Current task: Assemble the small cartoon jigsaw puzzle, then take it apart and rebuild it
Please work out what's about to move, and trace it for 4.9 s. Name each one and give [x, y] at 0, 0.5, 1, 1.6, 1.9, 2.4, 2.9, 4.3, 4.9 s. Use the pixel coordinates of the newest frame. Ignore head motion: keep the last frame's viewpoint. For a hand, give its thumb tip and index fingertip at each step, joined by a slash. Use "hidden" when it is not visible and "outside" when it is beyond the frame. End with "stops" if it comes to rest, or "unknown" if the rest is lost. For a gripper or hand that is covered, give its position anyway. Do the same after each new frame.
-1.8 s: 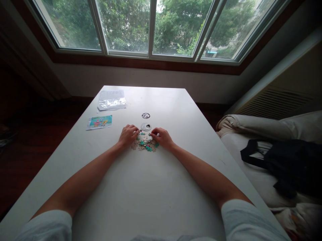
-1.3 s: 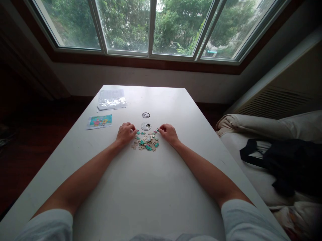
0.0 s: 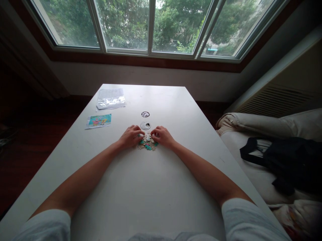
small teal jigsaw piece: [151, 135] [158, 129] hidden hidden hidden hidden hidden hidden hidden
small teal jigsaw piece: hidden [143, 137] [132, 122] [136, 131] [138, 133] hidden hidden hidden hidden
small jigsaw piece: hidden hidden hidden hidden hidden hidden [151, 139] [163, 125] hidden
left hand: [143, 137]/[145, 136] [145, 139]/[146, 139] [130, 121]/[134, 123] [133, 130]/[139, 130] [134, 132]/[139, 132] [137, 138]/[136, 136] [137, 134]/[136, 137] [145, 139]/[146, 140] [149, 145]/[150, 140]
right hand: [153, 136]/[151, 136] [160, 128]/[159, 129] [153, 141]/[154, 139] [154, 135]/[154, 136] [160, 130]/[160, 132] [156, 136]/[155, 136] [152, 143]/[152, 141] [165, 125]/[164, 124] [158, 130]/[156, 130]

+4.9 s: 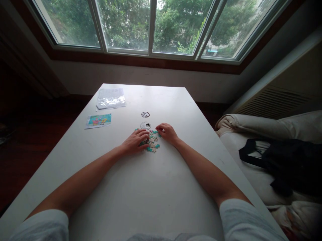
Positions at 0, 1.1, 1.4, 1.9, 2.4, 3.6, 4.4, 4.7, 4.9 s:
pile of small jigsaw pieces: [152, 142] [148, 145] [147, 146] [147, 146] [147, 146] [151, 144] stops
left hand: [149, 146]/[150, 140] [143, 138]/[147, 136] [144, 139]/[146, 139] [143, 136]/[144, 137] [145, 139]/[148, 135] [146, 143]/[151, 142] [145, 141]/[150, 136] [146, 142]/[150, 138] [147, 143]/[150, 140]
right hand: [158, 130]/[156, 131] [153, 137]/[151, 136] [152, 143]/[151, 140] [152, 138]/[150, 138] [153, 143]/[150, 142] [154, 135]/[152, 134] [153, 137]/[150, 136] [152, 137]/[149, 134] [152, 136]/[150, 133]

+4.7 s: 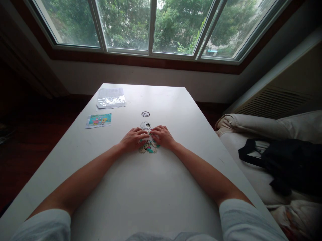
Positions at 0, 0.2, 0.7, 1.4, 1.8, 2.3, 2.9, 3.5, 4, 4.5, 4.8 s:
small jigsaw piece: hidden hidden hidden hidden hidden hidden hidden hidden [153, 142] [164, 129] [163, 128]
left hand: [146, 141]/[150, 137] [147, 142]/[150, 140] [145, 138]/[149, 132] [144, 138]/[148, 134] [145, 140]/[149, 138] [145, 140]/[148, 140] [146, 142]/[149, 141] [149, 144]/[149, 142] stops
right hand: [152, 136]/[149, 134] [152, 136]/[149, 132] [152, 136]/[150, 135] [157, 139]/[157, 139] [157, 140]/[159, 139] [158, 140]/[159, 139] [158, 142]/[161, 142] [156, 144]/[157, 145] [153, 143]/[155, 144] [166, 128]/[166, 130] [163, 128]/[163, 129]

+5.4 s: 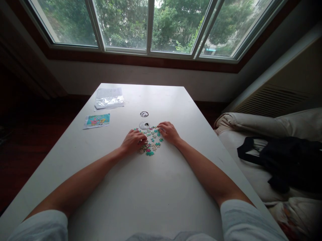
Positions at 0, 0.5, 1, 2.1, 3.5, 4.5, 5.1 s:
left hand: [147, 140]/[146, 142] [142, 135]/[143, 136] [144, 139]/[145, 139] [144, 138]/[146, 138] [145, 140]/[148, 138] [149, 148]/[147, 145] [146, 139]/[145, 141]
right hand: [160, 129]/[157, 128] [162, 128]/[160, 128] [161, 129]/[158, 127] [153, 136]/[153, 135] [163, 127]/[163, 128] [154, 145]/[156, 143] [153, 144]/[154, 143]

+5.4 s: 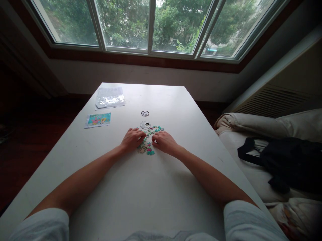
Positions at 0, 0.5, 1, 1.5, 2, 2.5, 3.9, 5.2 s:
left hand: [145, 137]/[146, 138] [145, 141]/[146, 142] [148, 146]/[150, 146] [146, 142]/[149, 142] [145, 142]/[148, 142] [145, 142]/[148, 143] [145, 142]/[147, 143] [150, 146]/[154, 140]
right hand: [153, 143]/[154, 142] [156, 140]/[156, 140] [158, 138]/[158, 140] [156, 147]/[156, 144] [155, 146]/[155, 146] [159, 138]/[158, 138] [157, 145]/[158, 144] [163, 130]/[160, 130]

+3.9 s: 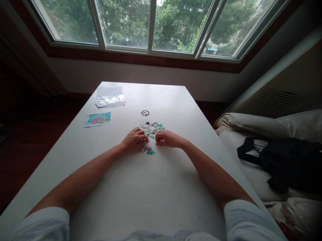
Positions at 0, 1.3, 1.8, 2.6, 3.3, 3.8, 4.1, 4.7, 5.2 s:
pile of small jigsaw pieces: [151, 139] [154, 138] [151, 139] [148, 138] [147, 139] [146, 139] stops
small teal jigsaw piece: hidden hidden hidden hidden hidden hidden [137, 132] [130, 125] [132, 126]
small jigsaw piece: hidden hidden hidden hidden hidden hidden hidden [147, 149] [151, 139]
left hand: [145, 141]/[148, 142] [151, 146]/[154, 140] [147, 142]/[150, 140] [139, 139]/[141, 140] [141, 141]/[141, 141] [142, 139]/[139, 142] [139, 133]/[137, 136] [128, 125]/[128, 126] [130, 127]/[131, 126]
right hand: [158, 144]/[159, 144] [163, 129]/[161, 130] [156, 138]/[158, 139] [159, 136]/[159, 136] [155, 142]/[155, 142] [150, 155]/[152, 149] [149, 153]/[151, 150] [148, 154]/[150, 152] [152, 141]/[153, 139]

